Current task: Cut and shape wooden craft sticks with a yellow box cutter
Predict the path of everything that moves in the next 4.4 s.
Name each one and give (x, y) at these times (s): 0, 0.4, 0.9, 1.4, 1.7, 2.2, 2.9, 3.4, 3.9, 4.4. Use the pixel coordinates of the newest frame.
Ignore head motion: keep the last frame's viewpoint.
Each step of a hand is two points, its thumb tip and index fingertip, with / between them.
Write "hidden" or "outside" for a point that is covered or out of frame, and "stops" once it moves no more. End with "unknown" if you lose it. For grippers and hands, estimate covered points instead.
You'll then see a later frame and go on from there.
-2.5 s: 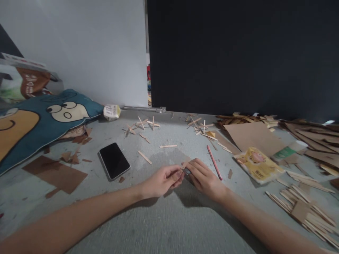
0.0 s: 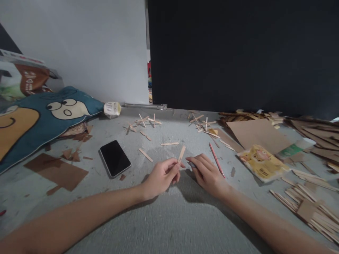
yellow box cutter: (190, 165) (190, 164) (200, 162) (198, 164) stops
wooden craft stick: (181, 156) (182, 155) (177, 153) (166, 151) (162, 155) (169, 159) (185, 166) (186, 164) (183, 173) (183, 166)
wooden craft stick: (170, 144) (170, 144) (170, 144) (172, 144) (172, 146) (179, 154) (186, 147) (186, 144) (188, 143) (189, 141)
left hand: (183, 163)/(184, 170) (183, 163)/(182, 164) (180, 159)/(176, 161) (174, 152)/(168, 154) (173, 151)/(168, 149) (176, 154)/(173, 151) (182, 162)/(183, 160) (182, 162)/(181, 161) (175, 161)/(171, 166) (150, 160)/(148, 155)
right hand: (193, 166)/(183, 160) (192, 166)/(183, 160) (183, 164)/(182, 159) (179, 145)/(177, 144) (174, 145)/(175, 145) (181, 155)/(182, 159) (192, 153)/(187, 150) (192, 153)/(188, 150) (194, 143)/(191, 144) (199, 154)/(196, 152)

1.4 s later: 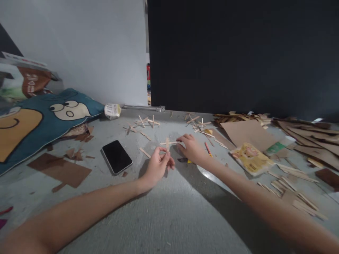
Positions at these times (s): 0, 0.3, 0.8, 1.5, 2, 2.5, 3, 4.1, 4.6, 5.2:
yellow box cutter: (191, 161) (191, 161) (191, 161) (191, 161) (191, 161) (191, 161) (191, 161) (191, 161) (197, 163) (196, 150)
red pencil: (209, 150) (209, 150) (209, 150) (209, 150) (209, 150) hidden hidden (213, 148) (203, 174) (209, 165)
wooden craft stick: (168, 145) (167, 145) (170, 147) (180, 153) (179, 155) (176, 166) (176, 139) stops
wooden craft stick: (171, 143) (170, 145) (178, 152) (183, 145) (184, 143) (186, 143) stops
wooden craft stick: (145, 152) (145, 152) (145, 152) (145, 152) (145, 152) (145, 152) (149, 156) (179, 171) (180, 166) (179, 168)
left hand: (173, 150)/(168, 153) (172, 150)/(168, 148) (175, 153)/(172, 149) (181, 159)/(181, 158) (180, 159)/(179, 159) (173, 159)/(170, 164) (150, 159)/(148, 155) (183, 178)/(181, 178) (184, 175)/(184, 160) (184, 181)/(184, 168)
right hand: (178, 145)/(175, 144) (173, 145)/(173, 145) (180, 153)/(180, 157) (190, 151)/(185, 149) (190, 151)/(186, 148) (191, 142)/(188, 144) (196, 153)/(193, 151) (216, 137)/(212, 137) (202, 165)/(198, 161) (196, 156)/(191, 167)

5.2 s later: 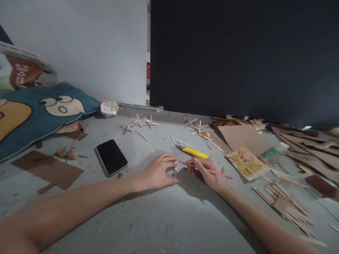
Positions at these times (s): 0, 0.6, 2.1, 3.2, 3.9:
red pencil: (208, 170) (204, 177) stops
left hand: (180, 184)/(180, 170) (179, 185)/(180, 170) (178, 183)/(177, 158) (178, 182)/(179, 161) (178, 182)/(179, 161)
right hand: (194, 159)/(187, 169) (182, 174)/(183, 177) (181, 173)/(186, 178) stops

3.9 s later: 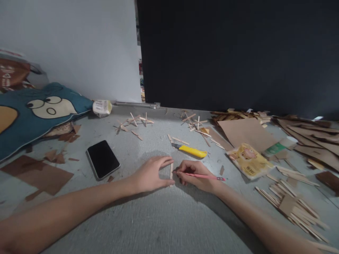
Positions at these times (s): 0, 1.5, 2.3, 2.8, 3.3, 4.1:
left hand: (174, 183)/(175, 161) (174, 183)/(175, 160) (169, 168)/(174, 159) (172, 179)/(174, 158) stops

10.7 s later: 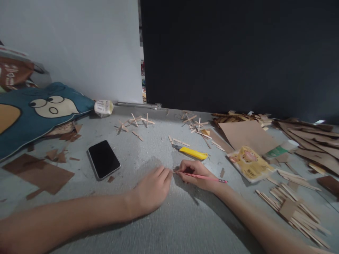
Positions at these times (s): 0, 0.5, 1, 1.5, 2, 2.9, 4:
red pencil: (201, 177) (199, 175) (202, 173) (206, 171) (205, 170) (200, 181) (189, 179)
black smartphone: (104, 159) (104, 159) (104, 159) (109, 151) (115, 147) (117, 145) (110, 150)
wooden craft stick: (174, 171) (174, 171) (166, 165) (166, 165) (166, 165) (166, 165) (170, 155)
left hand: (166, 180)/(169, 180) (166, 181)/(170, 179) (143, 160)/(140, 160) (121, 152)/(109, 139) (122, 148)/(111, 132) (121, 147)/(111, 131) (166, 151)/(165, 154)
right hand: (176, 176)/(185, 177) (175, 175)/(184, 176) (178, 169)/(181, 170) (183, 162)/(183, 164) (183, 161)/(183, 163) (180, 165)/(176, 164) (189, 160)/(177, 155)

